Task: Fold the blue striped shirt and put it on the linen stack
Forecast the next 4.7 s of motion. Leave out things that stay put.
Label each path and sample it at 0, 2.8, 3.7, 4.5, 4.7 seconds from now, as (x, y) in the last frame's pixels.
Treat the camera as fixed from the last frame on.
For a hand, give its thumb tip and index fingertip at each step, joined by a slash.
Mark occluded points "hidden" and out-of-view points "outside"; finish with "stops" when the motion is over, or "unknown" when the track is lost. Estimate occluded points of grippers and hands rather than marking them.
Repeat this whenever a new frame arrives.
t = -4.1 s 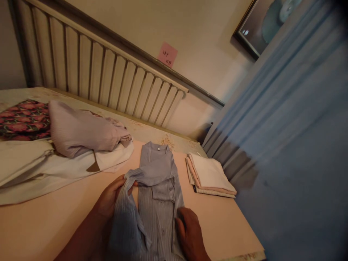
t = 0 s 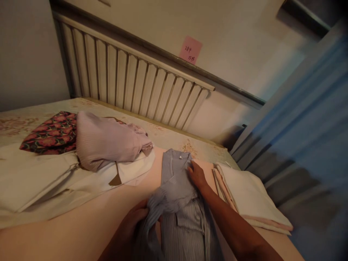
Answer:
blue striped shirt: (178, 210) (189, 227) (184, 216) stops
left hand: (152, 207)/(157, 215) (168, 218)/(172, 220) (169, 219)/(171, 222) (173, 226)/(173, 229) (173, 225)/(172, 228)

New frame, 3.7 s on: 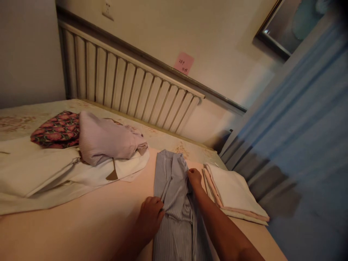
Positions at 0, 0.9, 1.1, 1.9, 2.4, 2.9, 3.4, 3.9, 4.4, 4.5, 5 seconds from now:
blue striped shirt: (175, 209) (174, 206) (175, 207) (175, 214) (174, 215) (175, 216) (175, 215) (178, 221) (185, 233) stops
left hand: (162, 211)/(163, 213) (165, 215)/(165, 218) (165, 215)/(164, 217) (161, 208)/(161, 213) (160, 207)/(161, 212) (161, 211)/(162, 215) (161, 214)/(168, 211) (156, 220)/(163, 208) outside outside outside

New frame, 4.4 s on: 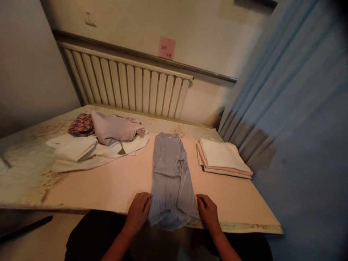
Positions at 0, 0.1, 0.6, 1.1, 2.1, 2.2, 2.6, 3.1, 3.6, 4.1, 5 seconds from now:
blue striped shirt: (171, 180) (171, 180) (172, 180) (172, 181) (172, 181) (172, 182) (172, 182) (172, 182) (171, 182) (173, 183) (173, 195)
left hand: (150, 199)/(153, 198) (149, 204)/(152, 202) (143, 220)/(155, 204) (144, 218)/(156, 204) (143, 220)/(156, 204) (143, 219)/(155, 204) (143, 219)/(155, 204) (143, 219)/(155, 204) (143, 219)/(155, 204) (146, 216)/(161, 204) (150, 228)/(158, 221)
right hand: (200, 198)/(196, 197) (200, 198)/(196, 196) (199, 204)/(194, 201) (201, 209)/(193, 206) (199, 211)/(192, 208) (199, 211)/(191, 208) (199, 212)/(191, 209) (199, 212)/(192, 210) (199, 213)/(192, 210) (200, 211)/(193, 209) (203, 222)/(197, 223)

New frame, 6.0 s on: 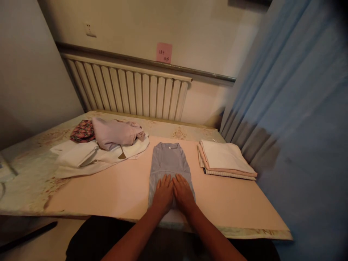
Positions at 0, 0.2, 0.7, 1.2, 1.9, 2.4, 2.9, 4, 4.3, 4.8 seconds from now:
left hand: (170, 188)/(174, 180) (170, 190)/(173, 180) (166, 189)/(166, 178) stops

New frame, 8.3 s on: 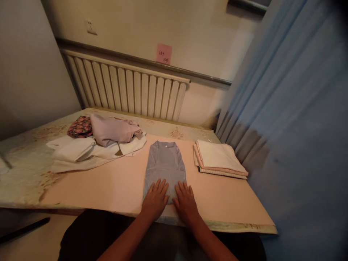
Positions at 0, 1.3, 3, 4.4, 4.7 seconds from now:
blue striped shirt: (165, 173) (165, 173) (166, 185) stops
left hand: (166, 195)/(169, 185) (141, 199)/(153, 187) (148, 168)/(149, 170) (166, 182)/(166, 173) (164, 181)/(166, 173)
right hand: (174, 198)/(173, 187) (184, 201)/(175, 191) (180, 170)/(179, 171) (179, 184)/(174, 176) (170, 182)/(169, 175)

